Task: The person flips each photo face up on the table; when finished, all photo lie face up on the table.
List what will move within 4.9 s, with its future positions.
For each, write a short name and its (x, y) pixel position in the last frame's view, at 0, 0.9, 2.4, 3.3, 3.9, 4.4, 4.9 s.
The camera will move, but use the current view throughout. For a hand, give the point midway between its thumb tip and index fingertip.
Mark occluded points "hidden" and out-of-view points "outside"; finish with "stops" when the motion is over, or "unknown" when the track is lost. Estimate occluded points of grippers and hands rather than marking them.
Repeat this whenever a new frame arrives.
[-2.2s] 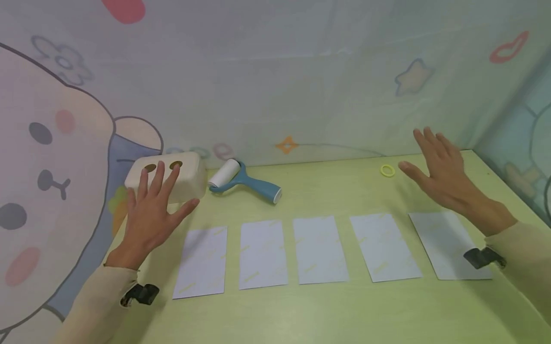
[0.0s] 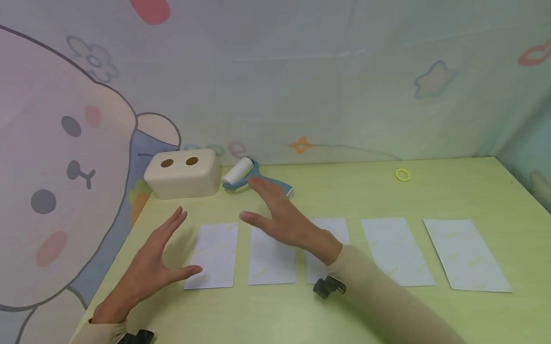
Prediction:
photo of a group of people: (214, 255) (214, 255) (213, 251) (211, 252) (209, 252) (211, 250) (205, 241)
left hand: (198, 236) (207, 256) (207, 257) (208, 244) (212, 239) (212, 240) (203, 235)
right hand: (246, 195) (230, 233) (232, 242) (226, 239) (217, 244) stops

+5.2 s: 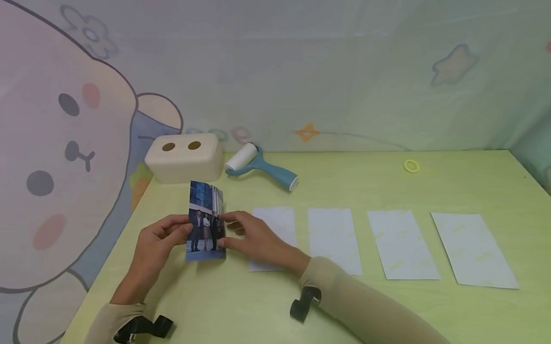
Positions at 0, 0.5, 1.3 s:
right hand: (222, 225) (230, 211) (230, 216)

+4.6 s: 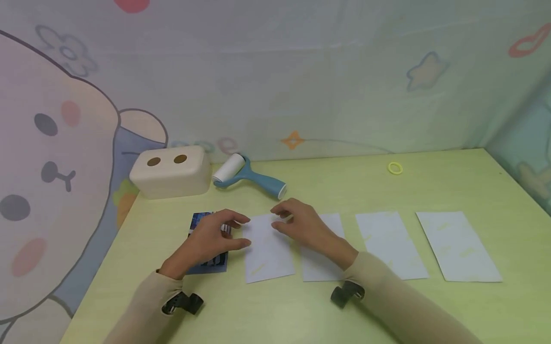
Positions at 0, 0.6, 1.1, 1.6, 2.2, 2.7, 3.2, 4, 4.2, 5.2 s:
sunset photo: (268, 247) (268, 247) (268, 247) (267, 243) (265, 242) (262, 244) (262, 246) (261, 245) (262, 243) (255, 233)
left hand: (248, 229) (261, 251) (264, 255) (262, 253) (261, 252) (260, 251) (263, 241) (264, 232) (263, 232) (245, 224)
right hand: (272, 216) (279, 224) (280, 225) (285, 229) (283, 232) (282, 231) (275, 230) (266, 233) (264, 233) (263, 228)

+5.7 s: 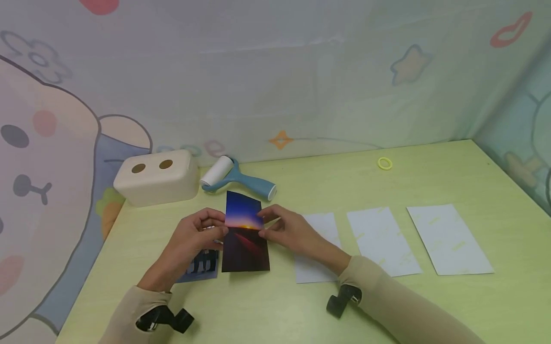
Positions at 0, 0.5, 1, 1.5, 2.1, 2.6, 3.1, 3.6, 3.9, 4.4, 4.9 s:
left hand: (228, 223) (228, 223) (229, 227) (232, 231) (233, 234) (235, 234) (235, 235) (246, 228) (260, 227) (282, 231) (304, 245)
right hand: (258, 222) (262, 219) (264, 220) (265, 224) (265, 228) (264, 229) (265, 228) (276, 217) (286, 213) (309, 211) (323, 216)

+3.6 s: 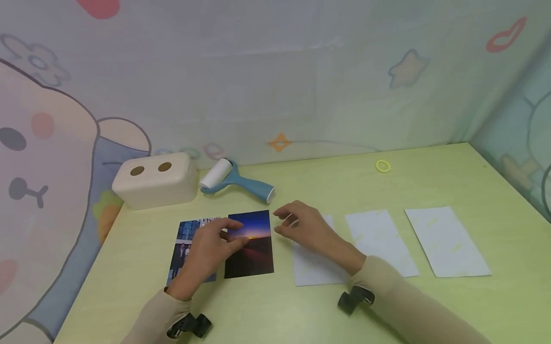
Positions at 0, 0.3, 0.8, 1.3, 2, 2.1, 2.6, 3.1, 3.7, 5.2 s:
left hand: (244, 230) (258, 229) (281, 233) (303, 247) (306, 256) (306, 256) (305, 261) (302, 258) (304, 260) (309, 237)
right hand: (275, 219) (285, 215) (307, 214) (322, 218) (324, 225) (324, 225) (326, 226) (330, 237) (329, 228) (312, 235)

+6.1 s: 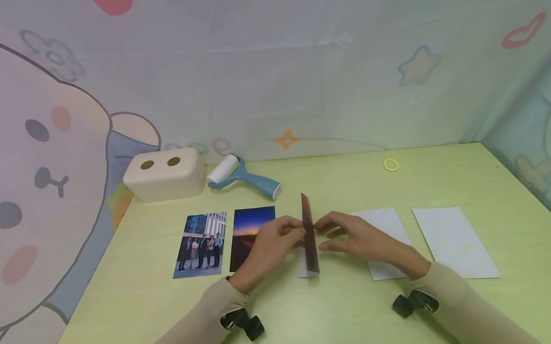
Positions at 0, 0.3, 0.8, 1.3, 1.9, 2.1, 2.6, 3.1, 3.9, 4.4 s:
autumn forest photo: (309, 236) (309, 229) (308, 223) (314, 220) (315, 225) (316, 229) stops
left hand: (302, 226) (300, 221) (296, 218) (290, 214) (290, 220) (292, 224) (293, 229) stops
right hand: (313, 234) (312, 230) (319, 218) (325, 212) (326, 215) (326, 217) (326, 222) (324, 223) (323, 220) (325, 218)

